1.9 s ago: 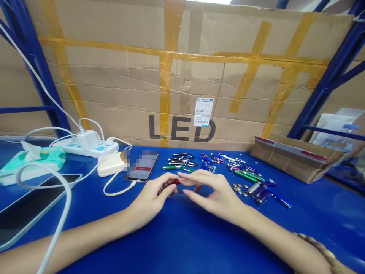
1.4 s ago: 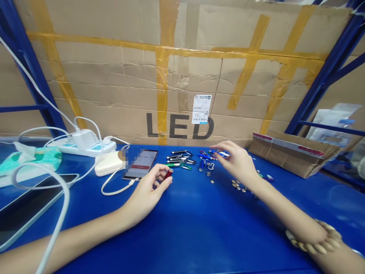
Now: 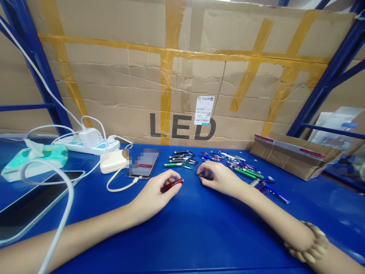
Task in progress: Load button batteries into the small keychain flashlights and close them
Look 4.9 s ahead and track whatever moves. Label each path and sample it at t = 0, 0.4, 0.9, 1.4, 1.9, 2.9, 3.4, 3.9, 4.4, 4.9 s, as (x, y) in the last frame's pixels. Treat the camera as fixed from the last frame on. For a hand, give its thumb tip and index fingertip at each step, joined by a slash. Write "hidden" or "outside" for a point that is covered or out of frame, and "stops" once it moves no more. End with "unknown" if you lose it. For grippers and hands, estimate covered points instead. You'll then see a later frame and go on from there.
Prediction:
red keychain flashlight body: (172, 185) (171, 182) (173, 185) (174, 186) (176, 193) (178, 187) (180, 195) (183, 202) (180, 193) (179, 191)
silver button battery: (199, 176) (202, 174) (190, 177) (186, 179) (186, 189) hidden hidden hidden hidden hidden
left hand: (181, 183)/(182, 184) (179, 182)/(181, 181) (182, 184)/(182, 184) (182, 185)/(184, 185) (180, 193)/(182, 201) (180, 187)/(190, 185) (181, 194)/(184, 202) (173, 201)/(180, 211) (180, 194)/(183, 201) (181, 192)/(189, 196)
right hand: (203, 178)/(198, 175) (204, 175)/(201, 175) (192, 178)/(188, 178) (187, 180)/(185, 174) (185, 190)/(187, 192) (183, 186)/(191, 194) (188, 194)/(195, 197) (182, 202)/(189, 222) (183, 194)/(186, 208) (187, 188)/(190, 206)

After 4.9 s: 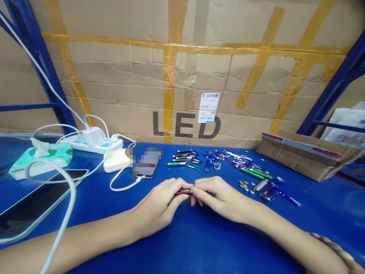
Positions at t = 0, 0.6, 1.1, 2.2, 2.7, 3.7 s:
red keychain flashlight body: (183, 192) (177, 183) (176, 181) (182, 187) (181, 187) (187, 202)
silver flashlight end cap: hidden hidden (215, 164) (199, 177) (191, 185) (193, 201)
left hand: (185, 193)/(193, 197) (183, 180)/(181, 179) (184, 180)/(179, 177) (185, 186)/(195, 186) (185, 187)/(195, 188) (184, 202)/(206, 191)
right hand: (191, 189)/(194, 207) (231, 158)/(240, 170) (217, 163)/(216, 160) (196, 186)/(195, 174) (194, 185)/(188, 181) (191, 203)/(192, 214)

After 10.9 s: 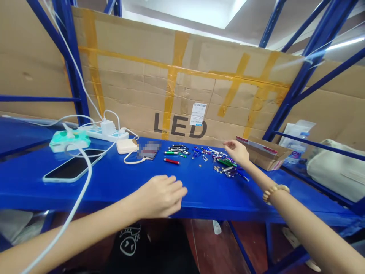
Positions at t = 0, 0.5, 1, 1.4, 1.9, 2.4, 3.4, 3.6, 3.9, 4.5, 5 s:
red keychain flashlight body: (172, 161) (176, 160) (174, 153) (173, 158) (166, 146) (161, 145) (165, 151) stops
silver flashlight end cap: (179, 164) (182, 161) (180, 154) (179, 158) (167, 142) (160, 140) (167, 145) (166, 145) (162, 141) (164, 143) (165, 145)
red carabiner clip: hidden (207, 147) (197, 147) (201, 148) (201, 142) (173, 151) (173, 153) (173, 152) stops
left hand: (182, 194)/(184, 193) (172, 161)/(175, 161) (173, 159)/(177, 157) (173, 161)/(175, 162) (172, 146)/(170, 149) (171, 144)/(164, 148) (171, 150)/(166, 155) (172, 150)/(166, 155) (170, 147)/(164, 151) (170, 149)/(166, 152) (171, 150)/(167, 153)
right hand: (226, 147)/(224, 145) (210, 146)/(206, 146) (196, 145)/(198, 146) (200, 149)/(203, 151) (201, 145)/(201, 145) (172, 151)/(172, 154) (171, 158)/(174, 165) (172, 156)/(174, 162) (172, 156)/(168, 155) (172, 157)/(174, 162) (173, 154)/(173, 160)

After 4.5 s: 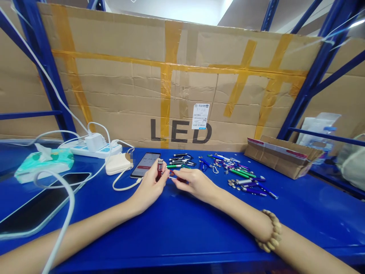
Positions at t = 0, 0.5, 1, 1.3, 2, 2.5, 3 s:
red keychain flashlight body: (159, 173) (159, 176) (167, 174) (169, 174) (165, 174) (179, 169) (181, 168)
silver flashlight end cap: (160, 164) (162, 169) (171, 169) (172, 169) (171, 171) (189, 168) (189, 168)
red carabiner clip: (173, 176) (173, 174) (178, 166) (177, 169) (180, 172) (195, 168) (193, 171)
left hand: (170, 168)/(164, 174) (171, 171)/(165, 176) (173, 174)/(173, 177) (173, 176)/(176, 175) (165, 176)/(171, 173) (164, 177)/(172, 170) (169, 178)/(176, 177)
right hand: (174, 180)/(176, 185) (174, 176)/(176, 184) (180, 168)/(176, 173) (178, 170)/(174, 174) (179, 172)/(177, 178) (193, 169)/(191, 169) (222, 154)/(216, 152)

